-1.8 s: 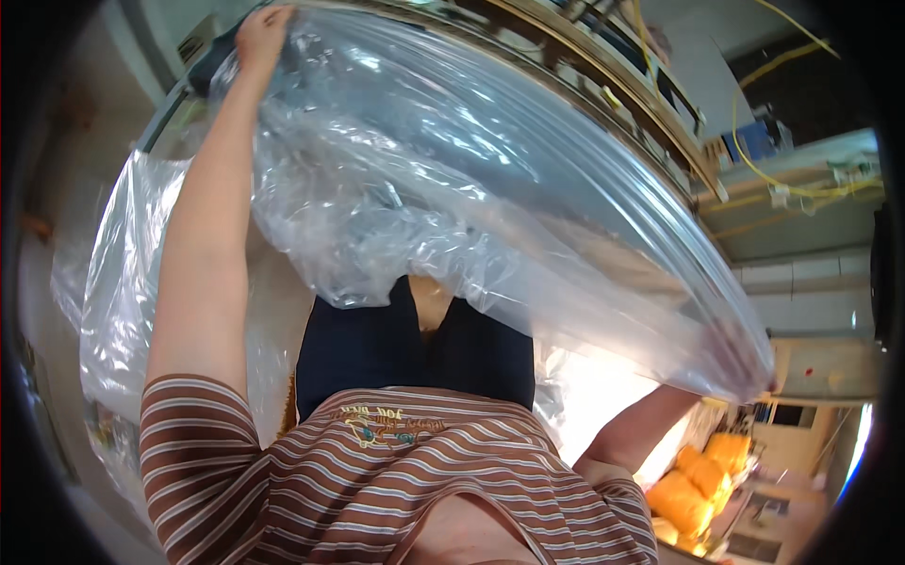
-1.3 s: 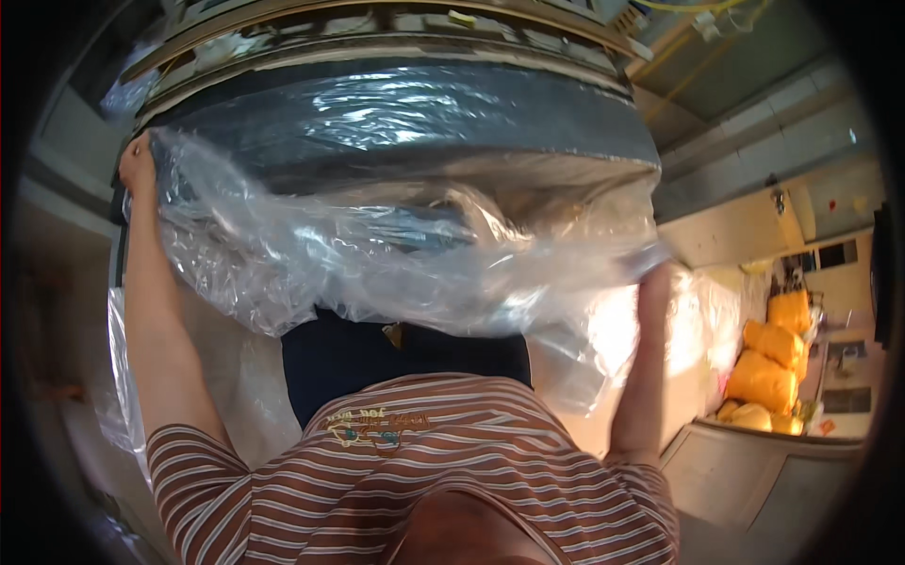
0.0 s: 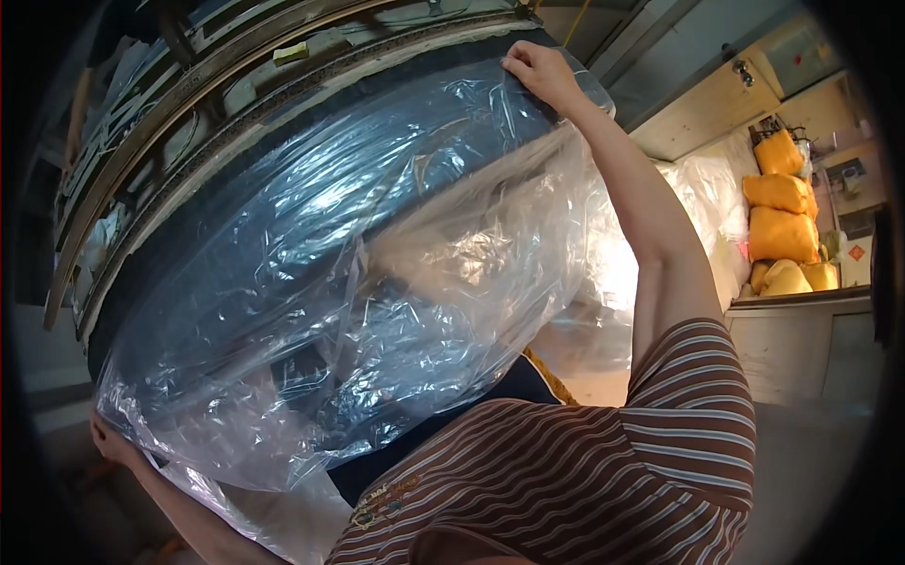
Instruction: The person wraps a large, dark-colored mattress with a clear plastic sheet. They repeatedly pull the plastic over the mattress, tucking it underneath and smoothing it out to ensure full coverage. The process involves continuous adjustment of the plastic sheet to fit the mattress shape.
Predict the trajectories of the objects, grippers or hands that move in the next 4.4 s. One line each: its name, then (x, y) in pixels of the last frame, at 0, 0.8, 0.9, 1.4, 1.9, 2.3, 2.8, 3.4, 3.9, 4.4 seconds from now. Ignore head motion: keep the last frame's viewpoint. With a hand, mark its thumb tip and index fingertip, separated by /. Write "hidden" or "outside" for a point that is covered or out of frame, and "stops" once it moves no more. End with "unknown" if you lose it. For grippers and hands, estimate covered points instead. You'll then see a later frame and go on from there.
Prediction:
large clear plastic sheet: (361, 268) (316, 267) (337, 259) (327, 249) (318, 252) (326, 241) (389, 295) (449, 309) (422, 212) (327, 311)
left hand: (95, 416)/(94, 414) (85, 411)/(86, 406) (97, 370)/(98, 369) (78, 336)/(79, 337) (74, 347)/(81, 348) (80, 351)/(84, 348) (123, 256)/(114, 232) (126, 367)/(130, 364) (120, 414)/(127, 415) (106, 375)/(111, 377)
right hand: (508, 61)/(514, 60) outside (516, 18)/(515, 18) (498, 11)/(506, 14) (519, 0)/(525, 9) (508, 18)/(519, 30) (472, 116)/(477, 128) (701, 273)/(702, 272) (566, 51)/(563, 39) (581, 45)/(579, 50)

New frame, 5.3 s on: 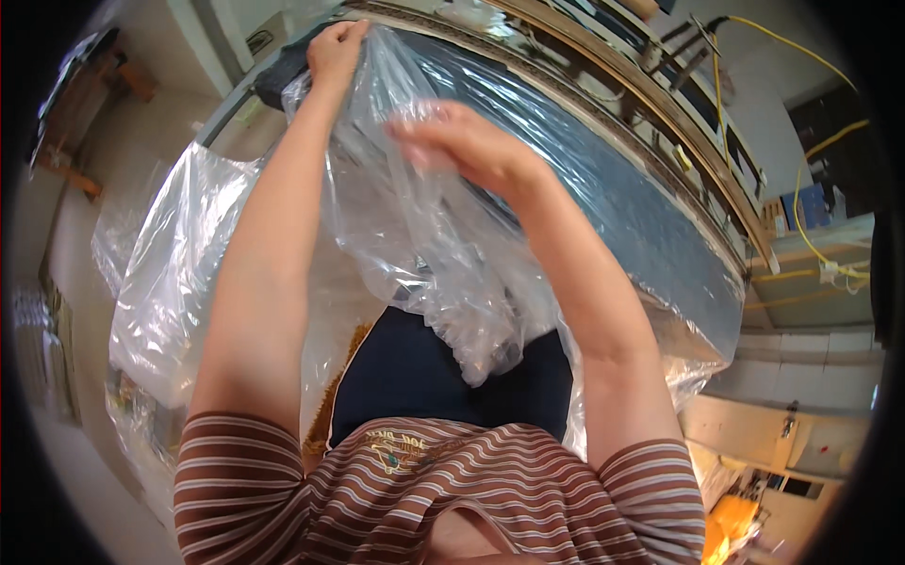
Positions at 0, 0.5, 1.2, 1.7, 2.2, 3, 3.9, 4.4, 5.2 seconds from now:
large clear plastic sheet: (474, 219) (614, 300) (571, 288) (569, 281) (564, 296) (565, 253) (596, 264) (533, 303) (641, 370)
left hand: (366, 21)/(359, 26) (350, 22)/(341, 21) (322, 50)/(314, 48) (319, 47)/(314, 44) (195, 84)/(201, 79) (389, 5)/(379, 5) outside (95, 144)/(109, 138) (679, 330)/(692, 321)
right hand: (406, 123)/(403, 129) (776, 400)/(779, 397) (703, 297)/(708, 294) (711, 271)/(709, 272) (706, 256)/(708, 255) (730, 245)/(729, 248) (734, 264)/(730, 267) (665, 299)/(664, 288) (671, 358)/(678, 334)

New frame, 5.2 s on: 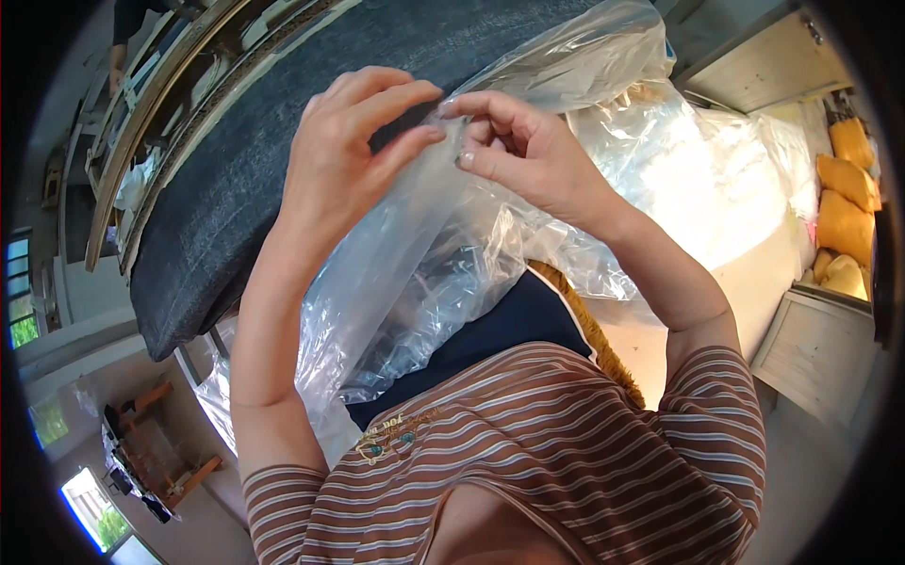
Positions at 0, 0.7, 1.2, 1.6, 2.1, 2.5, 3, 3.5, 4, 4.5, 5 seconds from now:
large clear plastic sheet: (431, 233) (466, 184) (410, 242) (449, 132) (435, 157) (323, 247) (325, 263) (280, 308) (293, 317) (376, 258) (395, 183)
left hand: (420, 129)/(422, 96) (359, 116)/(359, 99) (125, 322)/(123, 314) (148, 321)/(150, 320) (154, 339)/(145, 347) (127, 312)/(128, 315) (126, 294)/(128, 293) (131, 290)/(132, 285) (123, 303)/(125, 298) (143, 276)/(145, 272) (135, 311)/(133, 312)
right hand: (466, 160)/(449, 120) (508, 69)/(514, 57) (697, 188)/(697, 184) unknown

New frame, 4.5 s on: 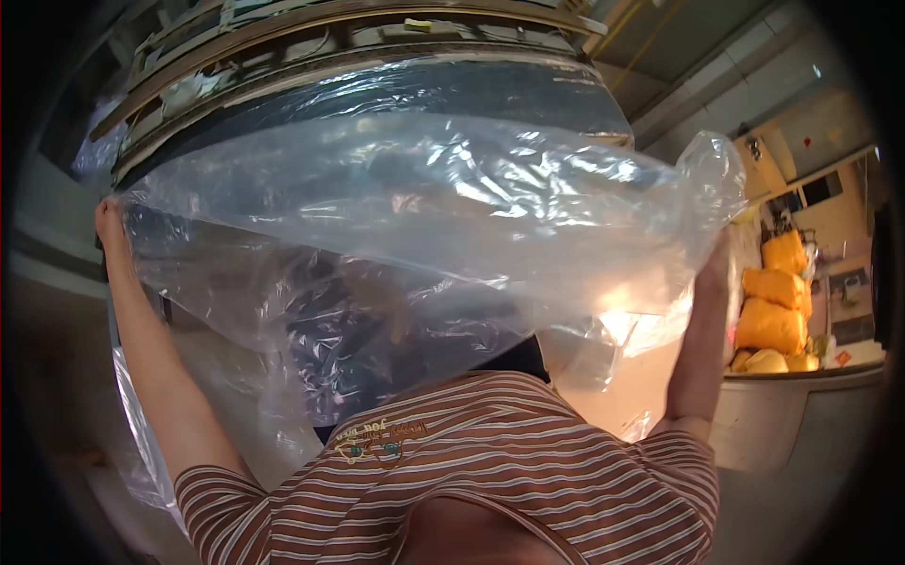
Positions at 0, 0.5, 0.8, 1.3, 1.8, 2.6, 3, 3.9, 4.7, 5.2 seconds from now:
large clear plastic sheet: (417, 233) (454, 181) (411, 186) (379, 234) (418, 177) (403, 217) (359, 196) (322, 195) (359, 250) (435, 221)
left hand: (111, 197)/(113, 195) (89, 225)/(85, 227) (89, 248)/(85, 249) (86, 245)/(81, 249) (88, 246)/(84, 250) (82, 359)/(80, 355) (80, 239)/(86, 235) (116, 157)/(121, 164) (47, 272)/(38, 274) (344, 108)/(342, 106)
right hand: (724, 212)/(711, 197) (699, 95)/(711, 75) (593, 116)/(599, 100) (554, 116)/(564, 102) (601, 80)/(590, 85) (521, 61)/(525, 61) (585, 33)/(587, 29) (588, 49)/(592, 54) (632, 138)/(626, 147) (523, 253)/(530, 242)

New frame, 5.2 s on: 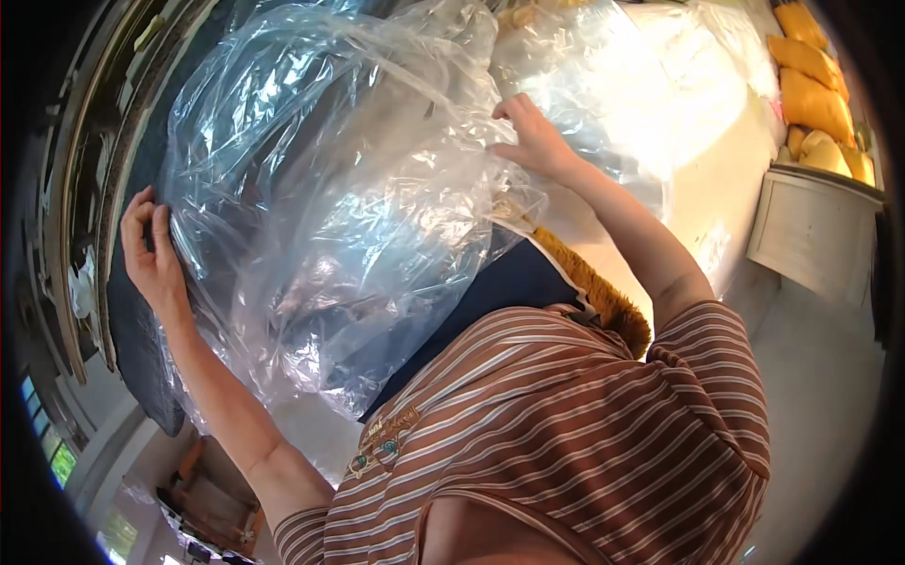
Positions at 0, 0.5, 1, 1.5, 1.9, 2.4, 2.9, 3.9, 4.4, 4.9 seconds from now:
large clear plastic sheet: (339, 205) (338, 222) (317, 222) (273, 172) (246, 198) (271, 230) (271, 314) (242, 346) (238, 250) (230, 228)
left hand: (157, 208)/(156, 203) (137, 241)/(140, 239) (134, 322)/(138, 318) (137, 324)/(143, 327) (156, 419)/(156, 414) (206, 441)/(207, 434) (272, 502)/(273, 499) (239, 489)/(235, 483) (117, 349)/(120, 342) (104, 320)/(110, 328)
right hand: (496, 139)/(499, 118) (473, 143)/(476, 125) (489, 16)/(479, 41) outside outside outside (154, 124)/(163, 105) (66, 187)/(75, 178) outside outside

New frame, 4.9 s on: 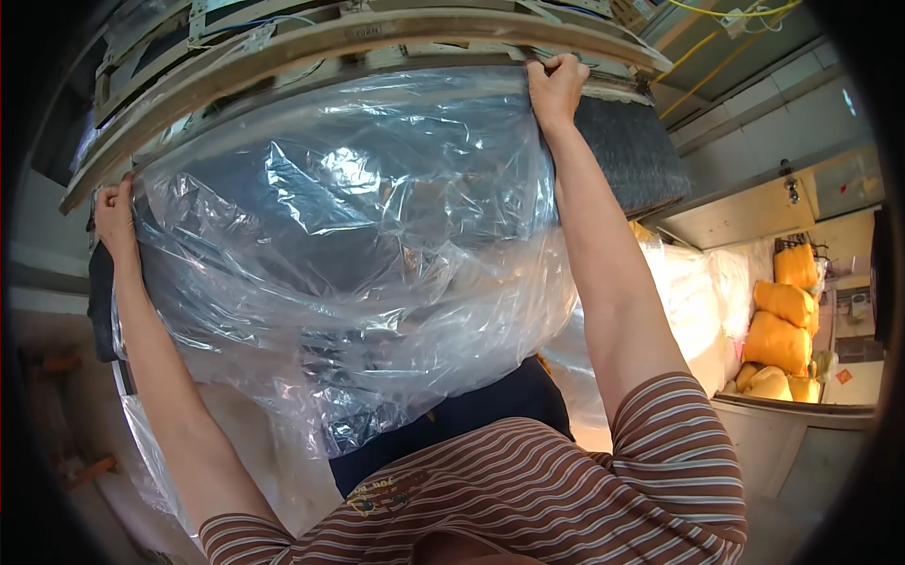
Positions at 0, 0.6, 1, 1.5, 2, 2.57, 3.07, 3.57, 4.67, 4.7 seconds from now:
large clear plastic sheet: (353, 247) (359, 235) (376, 285) (424, 373) (441, 417) (322, 453) (352, 534) (538, 293) (395, 273) (393, 273)
left hand: (127, 179)/(122, 191) (116, 203)/(118, 204) (81, 363)/(93, 361) (171, 342)/(160, 317) (468, 364)/(468, 337) (405, 428)/(416, 430) unknown
right hand: (534, 62)/(549, 63) (554, 66)/(565, 75) (505, 144)/(511, 123) (505, 256)/(471, 250) (503, 371)/(466, 336) (466, 455)/(426, 406) (586, 221)/(578, 218) (756, 158)/(758, 140) (666, 111)/(667, 116) (671, 110)/(678, 110)

